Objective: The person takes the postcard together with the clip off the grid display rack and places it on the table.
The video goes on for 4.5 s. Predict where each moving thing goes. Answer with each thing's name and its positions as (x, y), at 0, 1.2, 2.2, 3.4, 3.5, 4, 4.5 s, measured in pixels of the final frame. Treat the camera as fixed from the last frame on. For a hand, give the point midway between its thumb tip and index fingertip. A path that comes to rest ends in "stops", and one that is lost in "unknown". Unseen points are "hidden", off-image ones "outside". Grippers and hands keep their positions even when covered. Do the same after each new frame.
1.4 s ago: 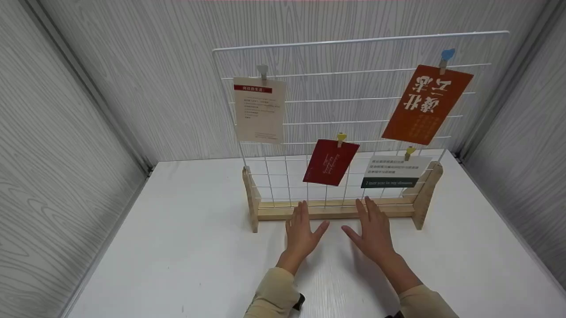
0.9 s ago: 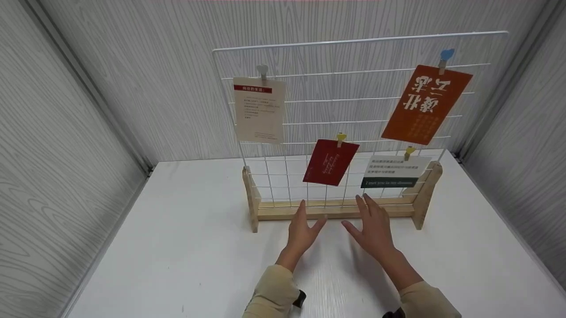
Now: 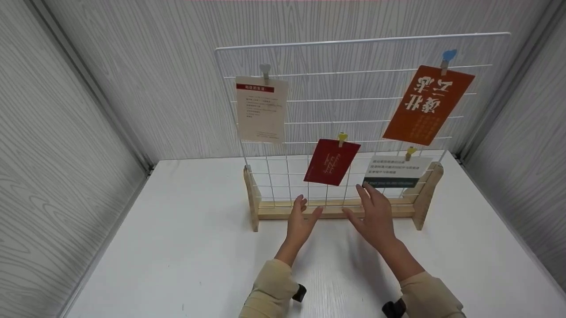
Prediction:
left hand: (308, 195) (303, 187) (302, 183) (302, 179) stops
right hand: (346, 193) (348, 175) (352, 160) (348, 144) (347, 143) (344, 138) (342, 136)

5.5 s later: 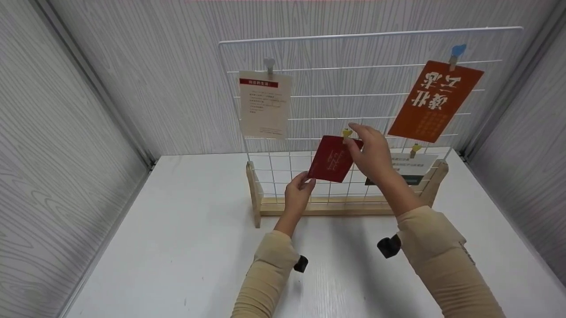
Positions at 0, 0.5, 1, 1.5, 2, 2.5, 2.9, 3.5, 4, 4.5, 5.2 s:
dark red postcard: (335, 159) (335, 159) (334, 160) (334, 162) (335, 163) (334, 164) (335, 166) (334, 168) (333, 168) (332, 170) (329, 173)
wooden clip with yellow heart: (347, 135) (346, 135) (346, 136) (347, 136) (349, 136) (350, 136) (355, 134) (360, 136) (363, 139) (362, 143) (365, 152)
left hand: (309, 171) (308, 173) (308, 175) (310, 177) (310, 177) (309, 179) (309, 181) (308, 183) (307, 184) (305, 186) (303, 189)
right hand: (343, 127) (342, 125) (341, 125) (342, 126) (345, 125) (346, 125) (351, 125) (355, 126) (360, 129) (360, 134) (363, 143)

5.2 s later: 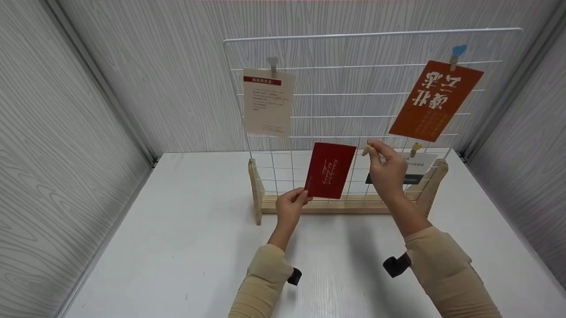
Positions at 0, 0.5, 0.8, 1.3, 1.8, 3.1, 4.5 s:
dark red postcard: (330, 170) (328, 177) (326, 181) (323, 187) (319, 194) (297, 213) (261, 233)
wooden clip with yellow heart: (366, 150) (367, 160) (369, 167) (368, 178) (368, 188) (388, 214) (418, 239)
left hand: (304, 187) (302, 193) (302, 197) (301, 203) (297, 210) (277, 228) (240, 249)
right hand: (364, 141) (365, 151) (366, 158) (365, 169) (365, 178) (385, 205) (415, 229)

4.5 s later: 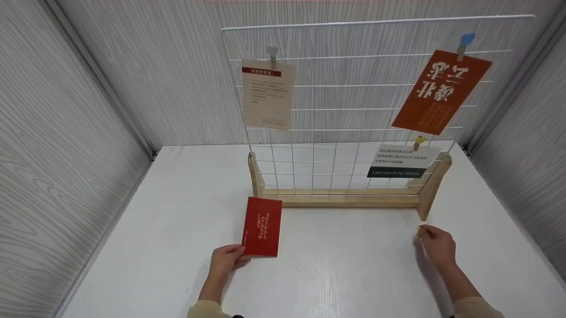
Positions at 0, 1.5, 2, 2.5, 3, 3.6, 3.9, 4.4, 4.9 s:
dark red postcard: (262, 227) (230, 238) (226, 236) (222, 234) stops
wooden clip with yellow heart: (419, 232) (439, 244) (445, 244) (450, 244) stops
left hand: (241, 243) (208, 253) (204, 250) (200, 248) (198, 247) (195, 246) (195, 245) (191, 245) (189, 247)
right hand: (416, 223) (439, 237) (446, 237) (451, 237) (452, 237) (453, 237) (453, 237) (453, 238) (461, 236)

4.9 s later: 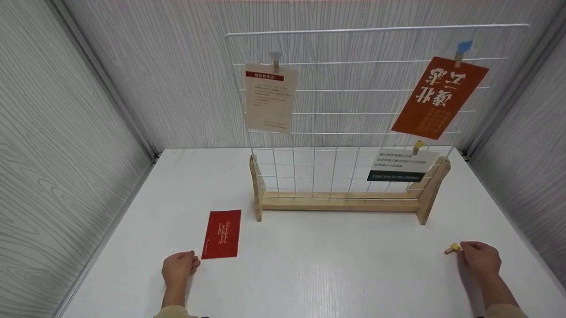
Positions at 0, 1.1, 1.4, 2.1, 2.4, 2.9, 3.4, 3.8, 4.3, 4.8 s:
left hand: (189, 248) (191, 220) (192, 210) (198, 191) (202, 184) (212, 174) (221, 165) (226, 160) (233, 152) (237, 146)
right hand: (460, 241) (484, 207) (495, 196) (500, 169) (503, 154) (502, 133) (503, 114) (479, 98) (447, 87) (409, 79)

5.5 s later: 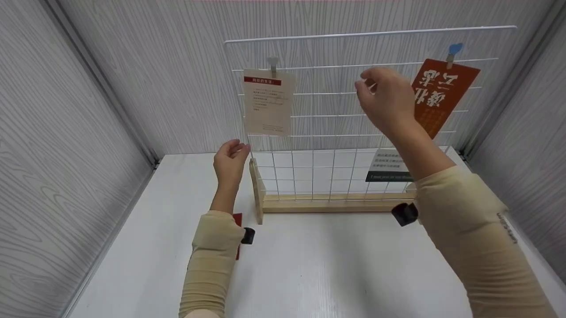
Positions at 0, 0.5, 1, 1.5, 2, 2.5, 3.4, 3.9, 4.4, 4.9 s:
left hand: (241, 139) (242, 132) (243, 130) (244, 129) stops
right hand: (355, 75) (328, 70) (307, 71) (294, 69) (281, 66) (276, 63) (268, 56) stops

